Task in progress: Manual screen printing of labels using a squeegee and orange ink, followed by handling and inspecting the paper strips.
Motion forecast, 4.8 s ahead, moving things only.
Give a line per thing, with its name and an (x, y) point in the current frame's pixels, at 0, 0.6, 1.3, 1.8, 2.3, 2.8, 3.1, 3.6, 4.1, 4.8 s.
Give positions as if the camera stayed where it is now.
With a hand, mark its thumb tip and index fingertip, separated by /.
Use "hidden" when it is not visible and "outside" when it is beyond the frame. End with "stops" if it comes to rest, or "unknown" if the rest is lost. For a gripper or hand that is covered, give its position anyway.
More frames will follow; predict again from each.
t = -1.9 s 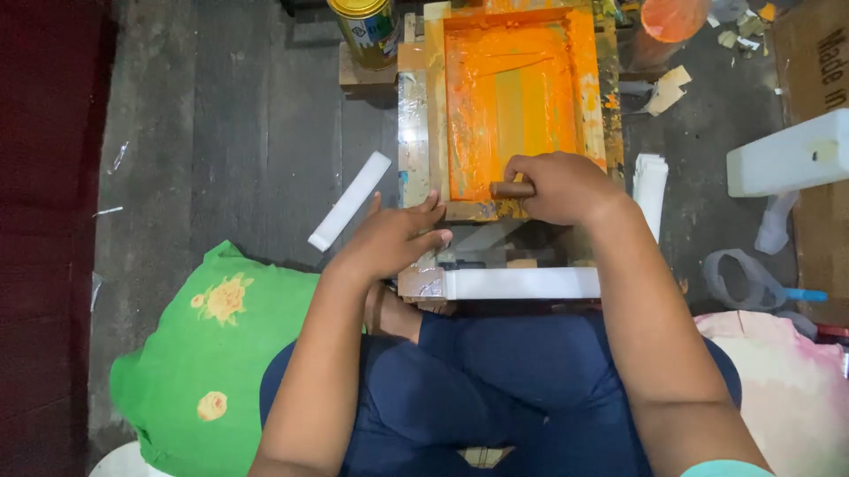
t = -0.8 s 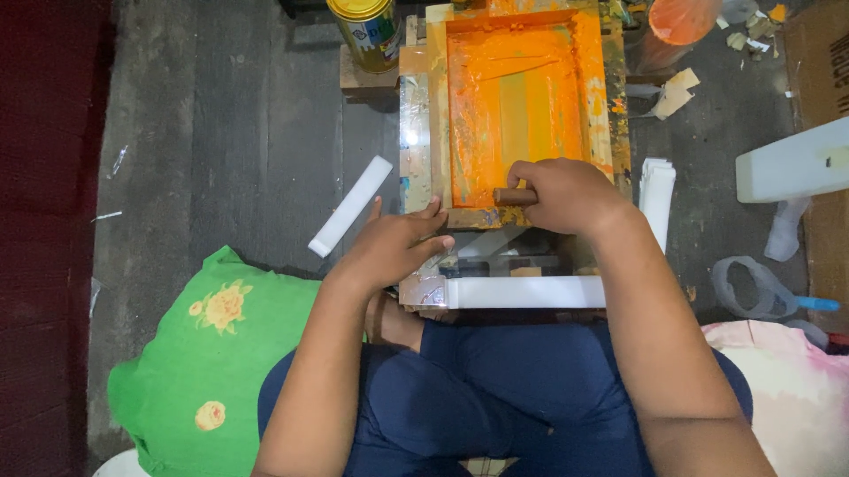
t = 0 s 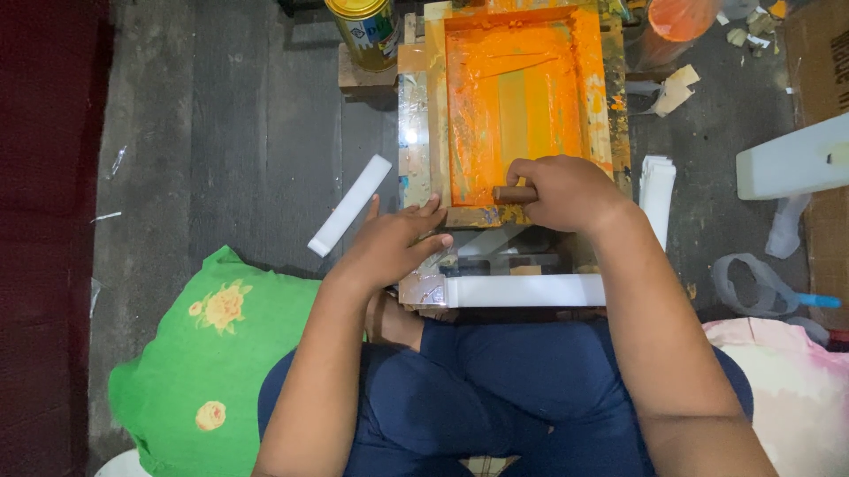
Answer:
wooden squeegee: (524, 195) (528, 179) (525, 143) (526, 166) (526, 194) (523, 149) (522, 156) (521, 169) (524, 194) (525, 194)
left hand: (452, 240)/(446, 211) (453, 236)/(445, 197) (458, 224)/(444, 184) (460, 236)/(446, 187) (460, 253)/(445, 198) (464, 222)/(447, 176) (465, 223)/(448, 176) (465, 228)/(446, 176) (465, 240)/(447, 186) (464, 238)/(446, 186)
right hand: (538, 204)/(519, 188) (546, 192)/(539, 193) (543, 161)/(522, 130) (542, 182)/(516, 153) (546, 202)/(520, 186) (541, 164)/(516, 135) (537, 175)/(514, 140) (541, 191)/(516, 156) (547, 203)/(518, 188) (540, 202)/(517, 191)

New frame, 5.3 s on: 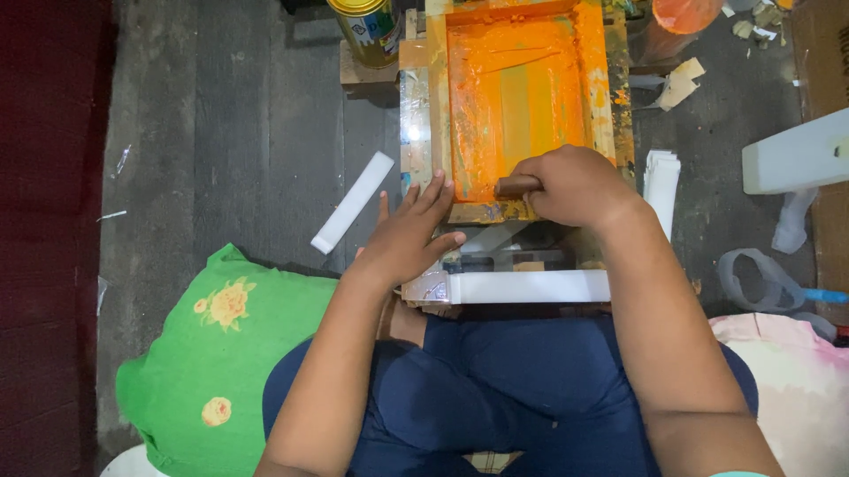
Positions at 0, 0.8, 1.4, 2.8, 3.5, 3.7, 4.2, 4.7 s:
wooden squeegee: (527, 187) (526, 142) (529, 190) (523, 187) (524, 146) (524, 165) (523, 171) (523, 146)
left hand: (465, 236)/(448, 186) (466, 225)/(448, 178) (464, 239)/(448, 190) (464, 246)/(449, 199) (469, 221)/(450, 172) (465, 232)/(450, 182) (466, 234)/(450, 186) (465, 201)/(450, 161)
right hand: (533, 195)/(521, 192) (538, 161)/(521, 135) (543, 195)/(534, 200) (540, 195)/(525, 187) (532, 163)/(509, 128) (533, 185)/(514, 153) (539, 179)/(528, 179) (528, 164)/(509, 129)

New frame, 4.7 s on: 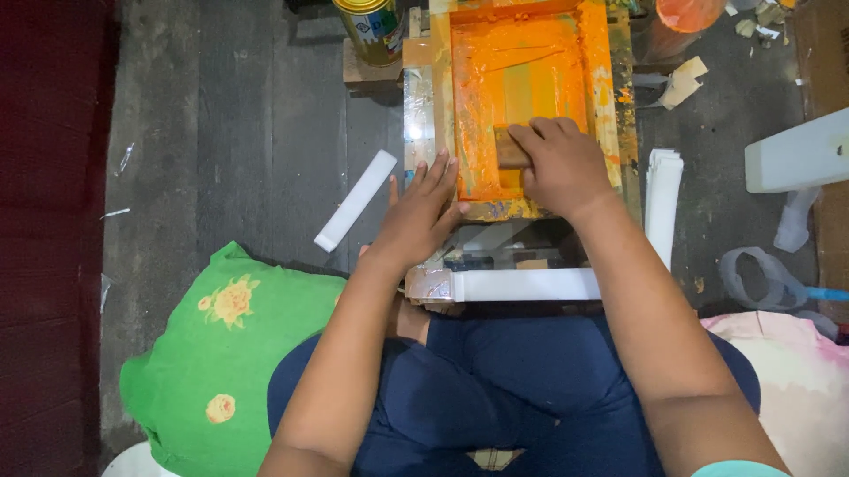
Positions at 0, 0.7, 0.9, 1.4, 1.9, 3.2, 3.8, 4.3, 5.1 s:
wooden squeegee: (527, 147) (527, 175) (532, 128) (530, 145) (528, 179) (528, 146) (529, 176) (529, 162) (544, 165)
left hand: (469, 202)/(454, 162) (472, 224)/(455, 180) (469, 206)/(456, 165) (469, 202)/(454, 159) (470, 212)/(457, 176) (469, 221)/(451, 176) (470, 225)/(451, 178) (468, 214)/(450, 170) (469, 220)/(458, 178)
right hand: (532, 166)/(513, 131) (543, 183)/(534, 181) (541, 144)/(529, 121) (536, 163)/(521, 134) (545, 183)/(534, 182) (547, 156)/(530, 141) (549, 187)/(526, 161) (544, 178)/(528, 158) (562, 178)/(539, 157)

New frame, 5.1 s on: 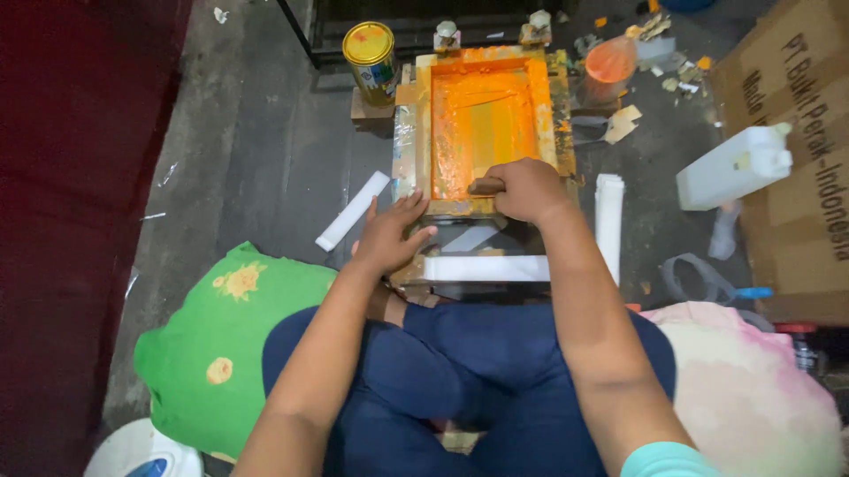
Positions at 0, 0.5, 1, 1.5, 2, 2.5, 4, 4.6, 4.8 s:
wooden squeegee: (494, 186) (535, 188) (536, 193) (542, 180) (533, 186) (532, 175) (537, 128) stops
wooden printing screen with orange ink: (486, 131) (486, 131) (486, 131) (486, 131) (486, 131) (472, 115) (465, 93) stops
left hand: (436, 229)/(429, 199) (441, 227)/(416, 200) (449, 231)/(421, 199) (428, 229)/(409, 203) (421, 227)/(407, 209) (423, 208)/(408, 188) (462, 225)/(464, 212) (450, 223)/(466, 205) (446, 225)/(460, 209)
right hand: (506, 194)/(490, 181) (531, 198)/(525, 175) (532, 196)/(526, 176) (546, 193)/(536, 165) (535, 205)/(524, 177) (513, 203)/(510, 160) (497, 167)/(510, 136) stops

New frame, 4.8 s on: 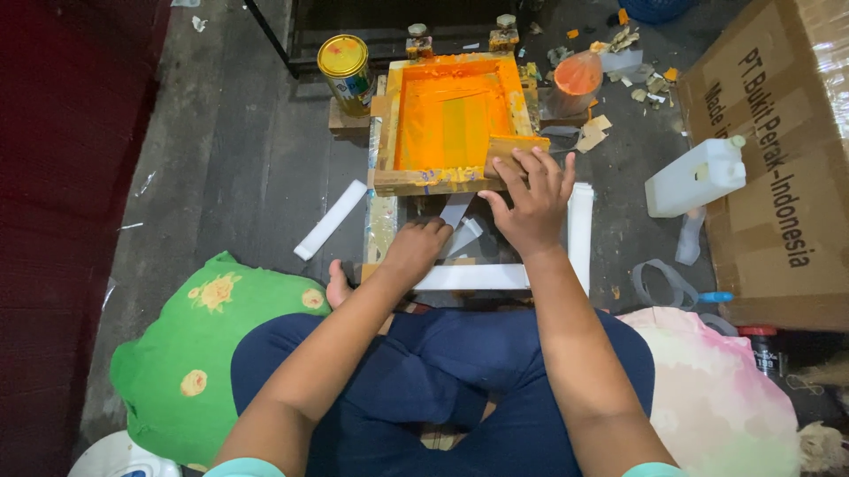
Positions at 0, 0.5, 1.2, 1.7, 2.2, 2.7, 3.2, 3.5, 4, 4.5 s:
wooden squeegee: (519, 156) (514, 165) (516, 199) stops
wooden printing screen with orange ink: (450, 122) (453, 124) (458, 140) stops
translucent white label strip: (456, 208) (428, 241) (453, 242) (464, 233) (487, 243) (490, 241) (475, 236) (453, 233) (426, 223) (410, 219)
left hand: (433, 242)/(446, 226) (392, 245)/(410, 229) (404, 231)/(397, 211) (410, 226)/(407, 211) (426, 239)/(429, 215) (429, 239)/(429, 214) (416, 226)/(413, 209) (398, 216)/(396, 202) (372, 206)/(369, 196) (355, 206)/(351, 197)
right hand: (479, 190)/(493, 161) (482, 198)/(494, 168) (493, 225)/(490, 184) (426, 251)/(438, 195) (434, 240)/(427, 220) (431, 239)/(423, 226) (440, 231)/(435, 219) (442, 229)/(436, 216) (443, 229)/(436, 212) (452, 222)/(443, 204)

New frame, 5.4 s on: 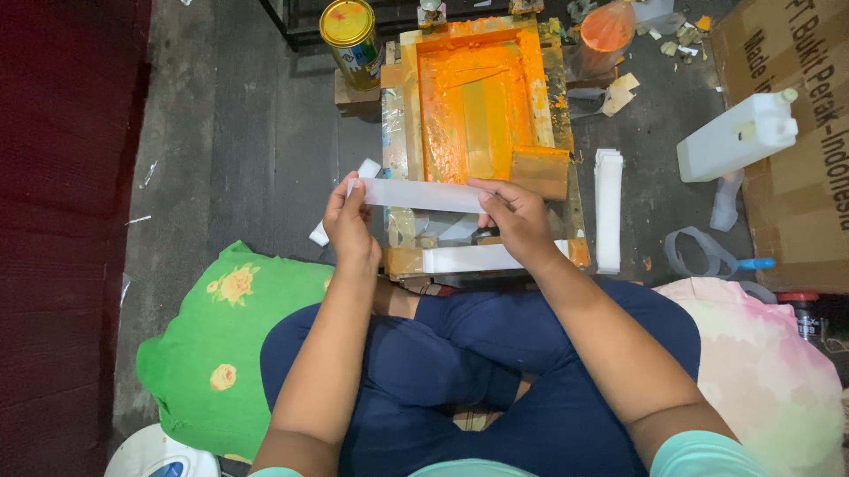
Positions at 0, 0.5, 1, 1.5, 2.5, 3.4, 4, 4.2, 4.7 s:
translucent white label strip: (418, 195) (421, 192) (412, 195) (409, 205) (424, 216) (421, 211) (439, 207) (445, 206) (476, 198)
left hand: (360, 181)/(354, 173) (350, 176)/(348, 169) (370, 181)/(375, 160) (430, 204)/(436, 183) (453, 217)/(466, 206) (442, 204)/(450, 194) stops
right hand: (482, 196)/(469, 182) (482, 194)/(477, 182) (485, 193)/(482, 187) (476, 204)/(477, 198) (462, 220)/(465, 222) (484, 208)/(483, 206) (505, 188)/(506, 192) (513, 183)/(515, 186) (545, 163)/(546, 169)

